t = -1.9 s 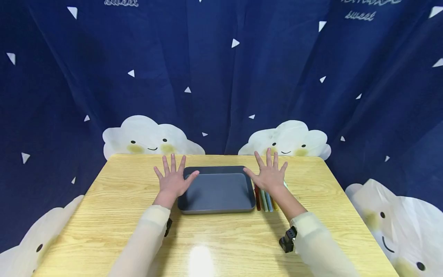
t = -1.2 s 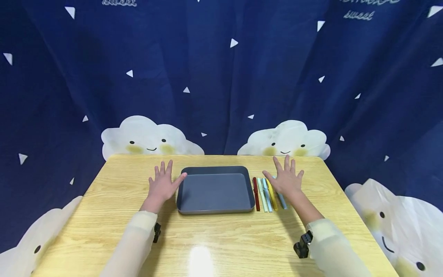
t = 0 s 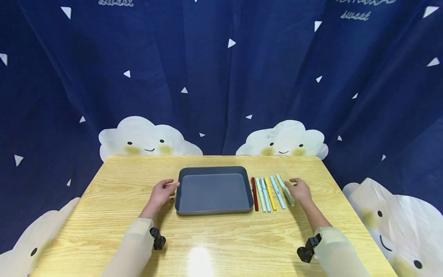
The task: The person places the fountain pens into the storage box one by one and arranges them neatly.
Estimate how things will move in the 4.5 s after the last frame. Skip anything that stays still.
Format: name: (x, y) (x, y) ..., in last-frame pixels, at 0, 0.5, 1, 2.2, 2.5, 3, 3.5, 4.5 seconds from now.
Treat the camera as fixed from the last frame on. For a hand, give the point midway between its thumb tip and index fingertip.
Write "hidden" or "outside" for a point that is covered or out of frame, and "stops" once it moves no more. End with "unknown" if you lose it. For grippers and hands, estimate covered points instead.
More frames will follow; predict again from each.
pale green fountain pen: (285, 190) (285, 190) (284, 188) (284, 186) (286, 187) (284, 185) (283, 183) (280, 181)
right hand: (290, 181) (288, 184) (286, 185) (286, 185) (287, 185) (284, 183) (283, 181) (279, 180)

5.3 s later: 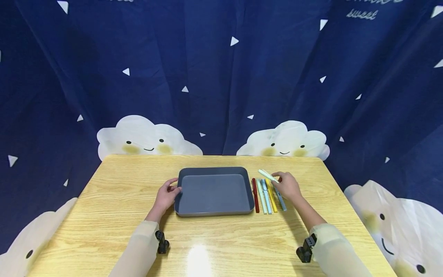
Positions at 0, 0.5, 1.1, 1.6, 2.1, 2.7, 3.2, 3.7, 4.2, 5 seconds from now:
pale green fountain pen: (276, 180) (271, 181) (268, 182) (267, 183) (267, 182) (266, 182) (263, 182) (259, 183) (255, 185) (248, 188)
right hand: (274, 178) (270, 179) (267, 181) (266, 182) (266, 182) (264, 181) (261, 182) (257, 182) (253, 184) (245, 188)

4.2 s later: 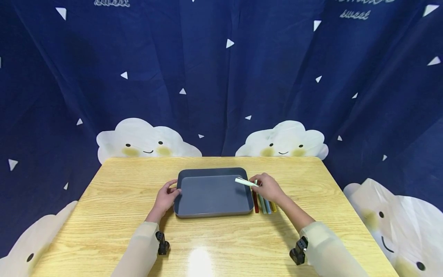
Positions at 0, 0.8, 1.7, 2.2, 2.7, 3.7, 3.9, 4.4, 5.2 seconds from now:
pale green fountain pen: (254, 185) (246, 188) (236, 192) (229, 197) (222, 202) (220, 206) stops
right hand: (252, 184) (244, 188) (233, 193) (227, 197) (221, 203) (218, 207) stops

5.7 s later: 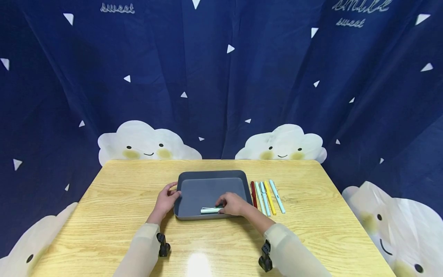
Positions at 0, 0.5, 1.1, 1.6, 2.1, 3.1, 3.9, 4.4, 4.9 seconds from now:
right hand: (219, 210) (219, 207) (227, 197) (239, 191) (250, 186) (276, 184) (278, 188) stops

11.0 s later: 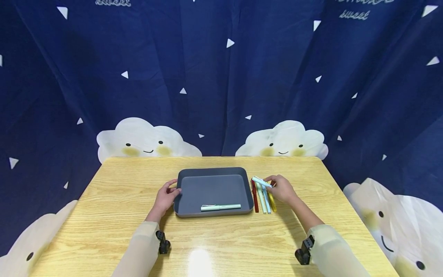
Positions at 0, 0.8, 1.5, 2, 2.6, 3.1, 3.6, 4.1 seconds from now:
light blue fountain pen: (269, 185) (264, 188) (260, 190) (256, 191) (255, 190) (254, 189) (252, 188) (249, 187)
right hand: (267, 184) (261, 187) (257, 189) (254, 191) (252, 190) (251, 189) (250, 188) (246, 187)

